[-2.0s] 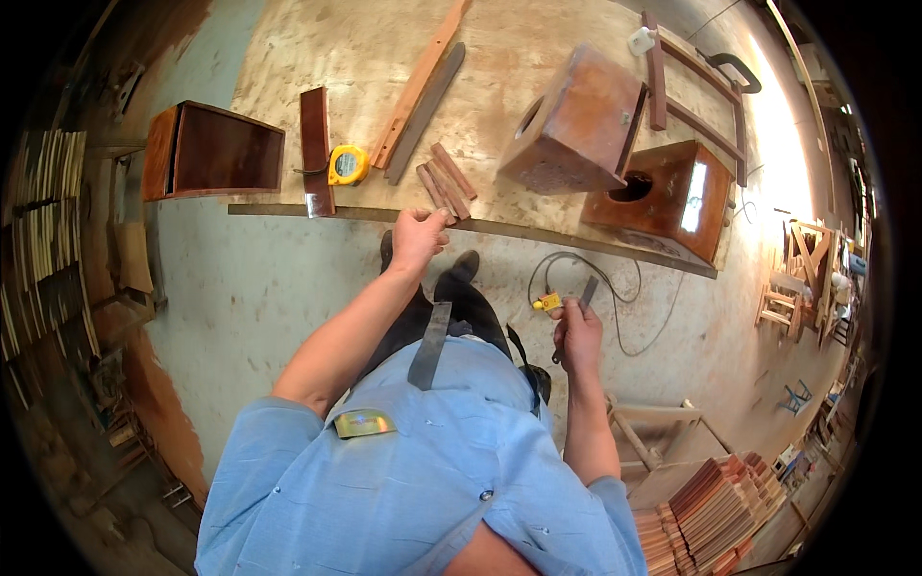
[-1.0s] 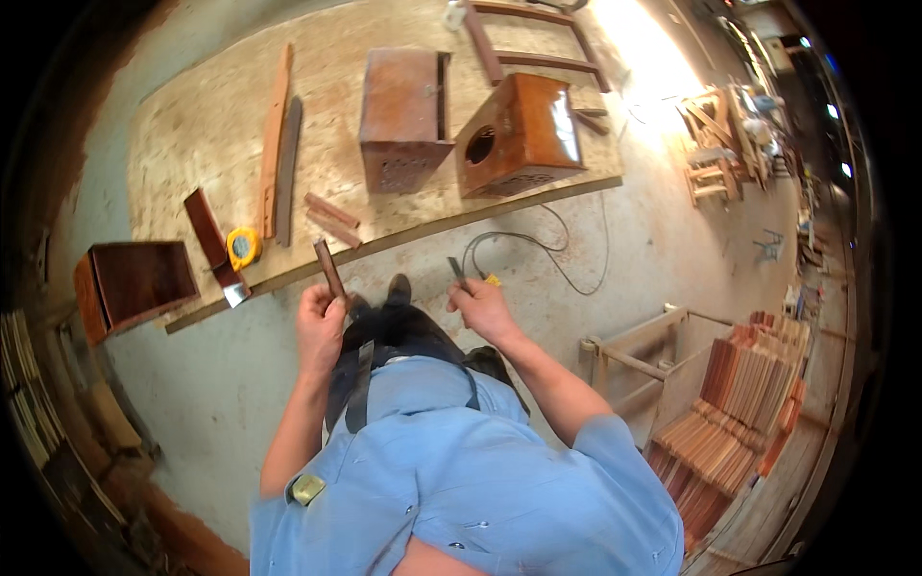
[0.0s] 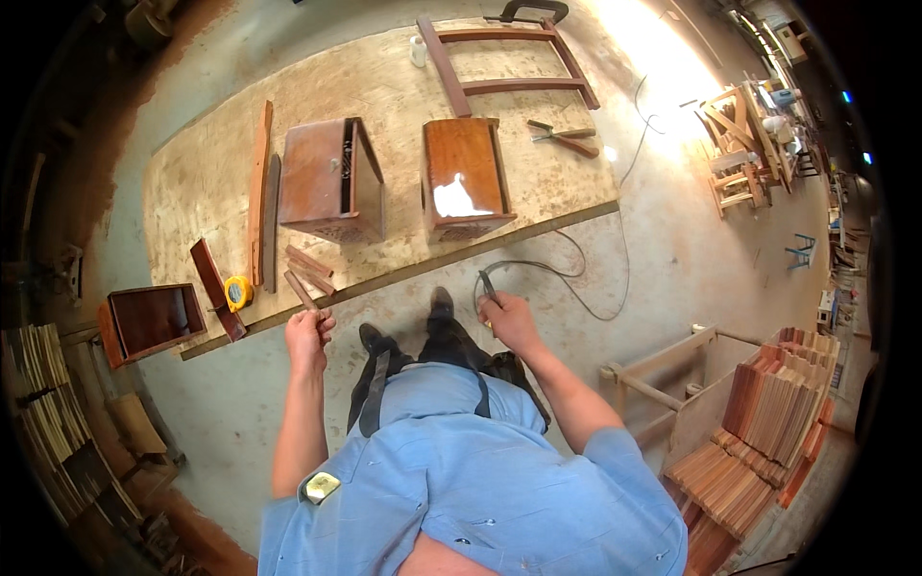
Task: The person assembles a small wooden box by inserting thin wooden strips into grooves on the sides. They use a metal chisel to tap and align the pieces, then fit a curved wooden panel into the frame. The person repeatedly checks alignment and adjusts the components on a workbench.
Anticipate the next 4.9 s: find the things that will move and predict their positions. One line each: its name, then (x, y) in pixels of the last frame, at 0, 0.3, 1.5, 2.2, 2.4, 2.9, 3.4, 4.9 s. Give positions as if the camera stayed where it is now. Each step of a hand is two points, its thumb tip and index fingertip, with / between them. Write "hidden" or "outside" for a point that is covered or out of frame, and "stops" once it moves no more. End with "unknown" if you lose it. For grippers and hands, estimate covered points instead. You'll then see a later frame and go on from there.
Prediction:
flat metal chisel blade: (491, 294) (519, 267) (492, 291) (485, 291) (486, 288) (496, 280) (500, 277) (475, 294)
short reddish wooden strip: (310, 261) (310, 261) (310, 261) (310, 261) (310, 261) (310, 261) (300, 252) (290, 296)
left hand: (314, 309)/(321, 311) (315, 305)/(322, 307) (313, 295)/(318, 298) (316, 291)/(320, 297) (314, 295)/(313, 299) (331, 260)/(307, 258) (330, 256)/(300, 255) (304, 300)/(311, 285)
right hand: (483, 299)/(481, 311) (509, 274)/(509, 285) (484, 299)/(490, 305) (477, 298)/(484, 308) (478, 294)/(485, 305) (486, 286)/(494, 295) (493, 284)/(501, 296) (465, 304)/(467, 307)

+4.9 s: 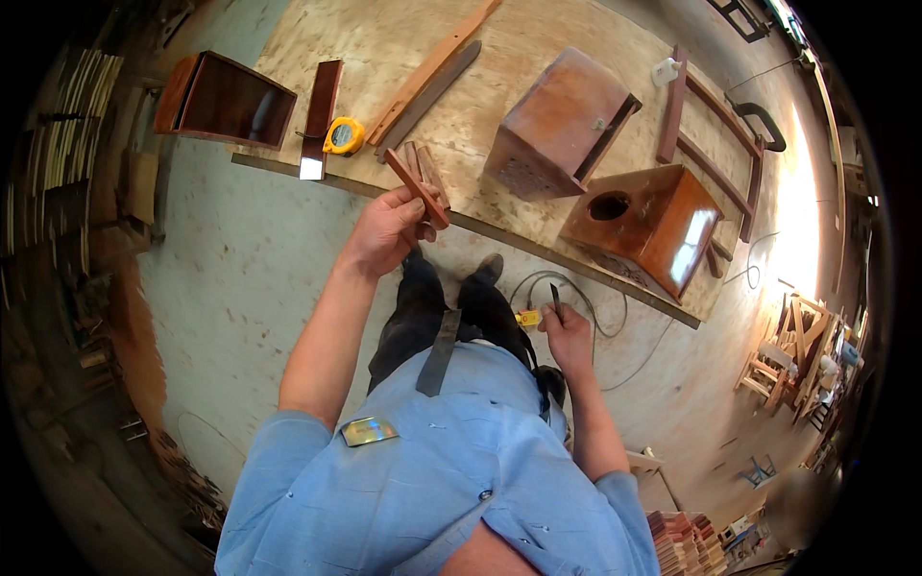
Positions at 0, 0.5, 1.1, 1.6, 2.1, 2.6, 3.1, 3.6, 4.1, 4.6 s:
flat metal chisel blade: (558, 307) (538, 310) (669, 318) (714, 268) (708, 240) (705, 237) (702, 233) (650, 333) (666, 361) (718, 319)
short reddish wooden strip: (416, 187) (508, 267) (693, 318) (718, 281) (706, 259) (707, 261) (702, 244) (641, 346) (652, 307) (720, 318)
left hand: (421, 199)/(437, 189) (488, 274)/(503, 257) (626, 325)/(662, 283) (642, 292)/(672, 269) (639, 280)/(676, 262) (640, 277)/(675, 269) (645, 276)/(677, 267) (593, 314)/(626, 244) (582, 253)/(591, 244) (649, 327)/(684, 309)
right hand: (544, 309)/(541, 311) (517, 315)/(526, 287) (647, 314)/(640, 299) (700, 259)/(690, 263) (691, 239)/(682, 245) (686, 242)/(677, 255) (683, 240)/(672, 245) (630, 341)/(622, 343) (644, 338)/(643, 316) (704, 300)/(691, 298)

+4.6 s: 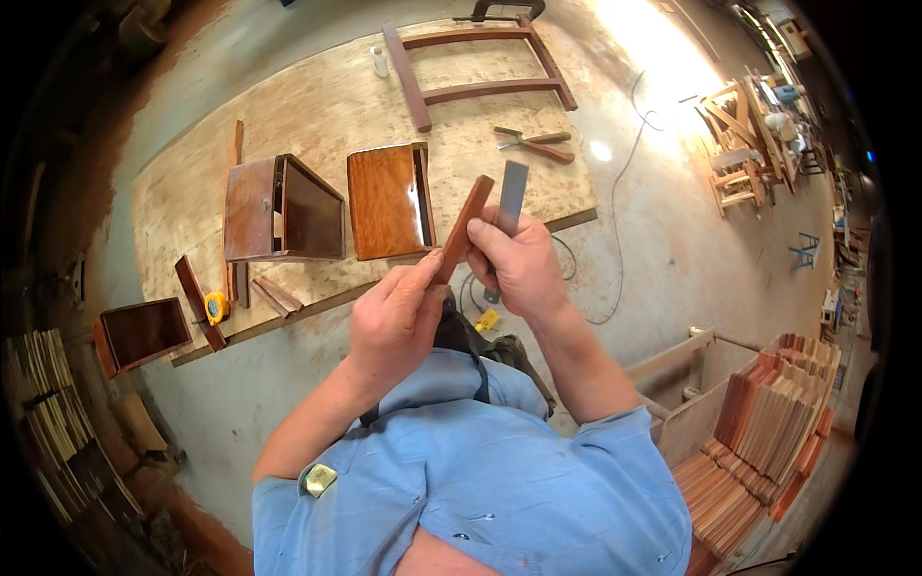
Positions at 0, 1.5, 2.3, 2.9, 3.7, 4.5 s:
flat metal chisel blade: (507, 219) (449, 155) (410, 334) (412, 334) (418, 290) (475, 217)
short reddish wooden strip: (268, 298) (268, 298) (268, 298) (270, 296) (315, 332) (441, 213)
short reddish wooden strip: (462, 230) (427, 196) (287, 296) (290, 272) stops
left hand: (435, 288)/(437, 252) (408, 244)/(419, 217) (300, 304)/(311, 311) (295, 303)/(281, 309) (312, 364)/(321, 353) (385, 213)/(378, 181)
right hand: (470, 220)/(459, 231) (428, 182)/(434, 197) (389, 351)/(391, 347) (393, 348)/(394, 349) (391, 316)/(384, 305) (455, 248)/(454, 255)

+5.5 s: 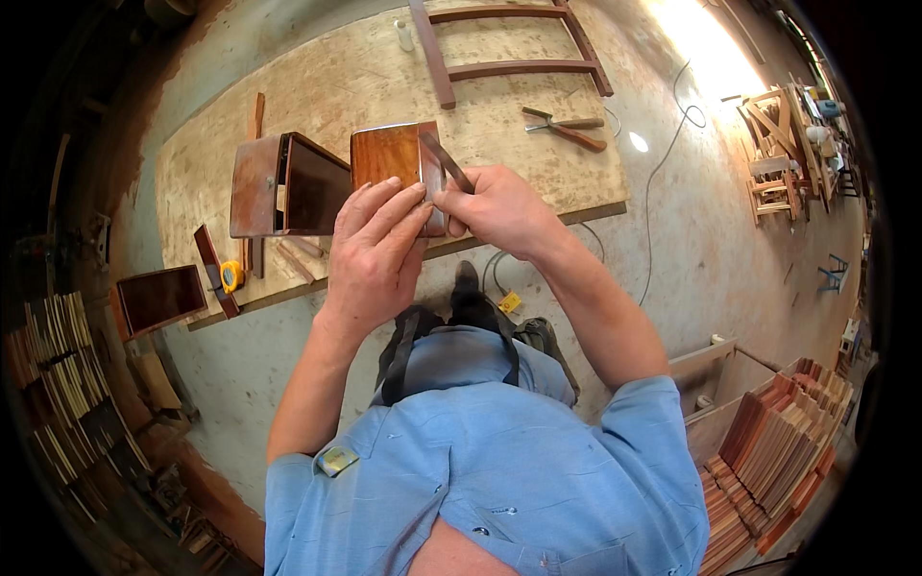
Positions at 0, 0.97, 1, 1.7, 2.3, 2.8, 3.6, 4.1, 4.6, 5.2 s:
flat metal chisel blade: (452, 168) (458, 155) (459, 153) (453, 155) (458, 154) (482, 172) (553, 189) (539, 190) (531, 195) (512, 190)
short reddish wooden strip: (432, 176) (433, 171) (434, 170) (433, 172) (432, 166) (442, 178) (525, 175) (515, 183) (520, 198) (498, 190)
short reddish wooden strip: (304, 245) (304, 245) (304, 245) (304, 245) (304, 245) (304, 245) (304, 245) (304, 245) (289, 241) (279, 218)
left hand: (412, 238)/(425, 206) (429, 234)/(426, 209) (429, 234)/(426, 209) (416, 237)/(428, 206) (428, 236)/(434, 210) (325, 282)/(322, 272) (318, 247)/(314, 259) (319, 243)/(318, 251) (310, 256)/(311, 260) (282, 231)/(270, 216)
right hand: (438, 197)/(449, 216) (431, 177)/(445, 196) (432, 176)/(445, 194) (431, 180)/(438, 198) (435, 179)/(444, 197) (455, 170)/(465, 188) (533, 168)/(536, 187) (520, 179)/(526, 195) (505, 189)/(511, 204) (492, 191)/(501, 200)

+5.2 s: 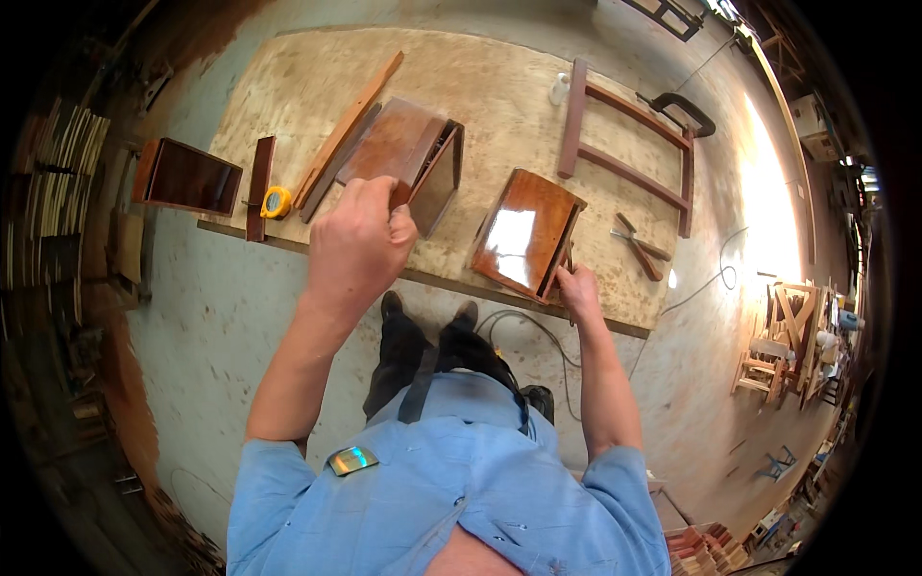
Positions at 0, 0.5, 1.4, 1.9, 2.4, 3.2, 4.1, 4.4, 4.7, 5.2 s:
flat metal chisel blade: (571, 274) (570, 274) (588, 275) (589, 214) (454, 180) (463, 221) (179, 161) stops
short reddish wooden strip: (399, 194) (428, 157) (428, 167) (428, 168) (445, 172) (423, 172) (169, 170) stops
left hand: (393, 208)/(390, 187) (407, 199)/(405, 186) (414, 213)/(397, 182) (370, 209)/(372, 171) (372, 201)/(387, 181) (329, 201)/(335, 165) (152, 209)/(143, 184) (163, 209)/(153, 182) stops
right hand: (555, 266)/(556, 277) (558, 267)/(558, 279) (578, 257)/(582, 265) (531, 221)/(525, 213) (440, 185)/(460, 178) (414, 207)/(432, 172) (172, 171)/(173, 182) (175, 173)/(177, 182) stops

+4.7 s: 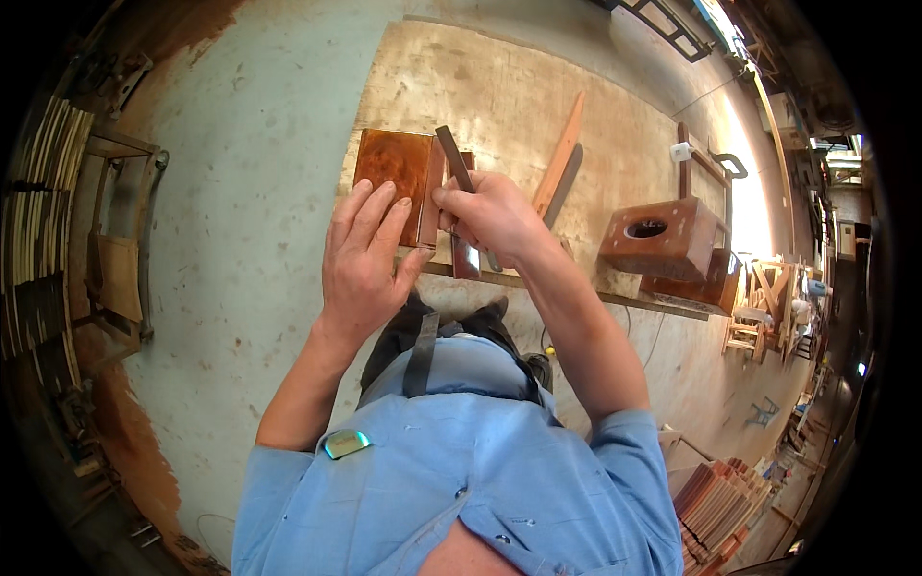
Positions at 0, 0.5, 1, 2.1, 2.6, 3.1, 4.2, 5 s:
flat metal chisel blade: (462, 181) (459, 181) (520, 181) (600, 288) (579, 249) (586, 275) (465, 202) (451, 193)
short reddish wooden strip: (566, 251) (566, 251) hidden (563, 267) (552, 261) (569, 292) (435, 193) (426, 191)
short reddish wooden strip: (431, 194) (427, 194) (487, 177) (586, 294) (567, 256) (582, 252) stops
left hand: (414, 248)/(403, 203) (408, 250)/(407, 207) (396, 246)/(404, 207) (553, 259)/(553, 255) (546, 262)/(548, 260) (548, 283)/(560, 273) (402, 242)/(405, 213) (394, 242)/(401, 218)
right hand: (441, 196)/(443, 212) (436, 193)/(442, 213) (500, 186)/(497, 205) (593, 296)/(591, 303) (572, 255)/(570, 263) (571, 277)/(560, 291) (444, 219)/(446, 235) (431, 212)/(436, 233)

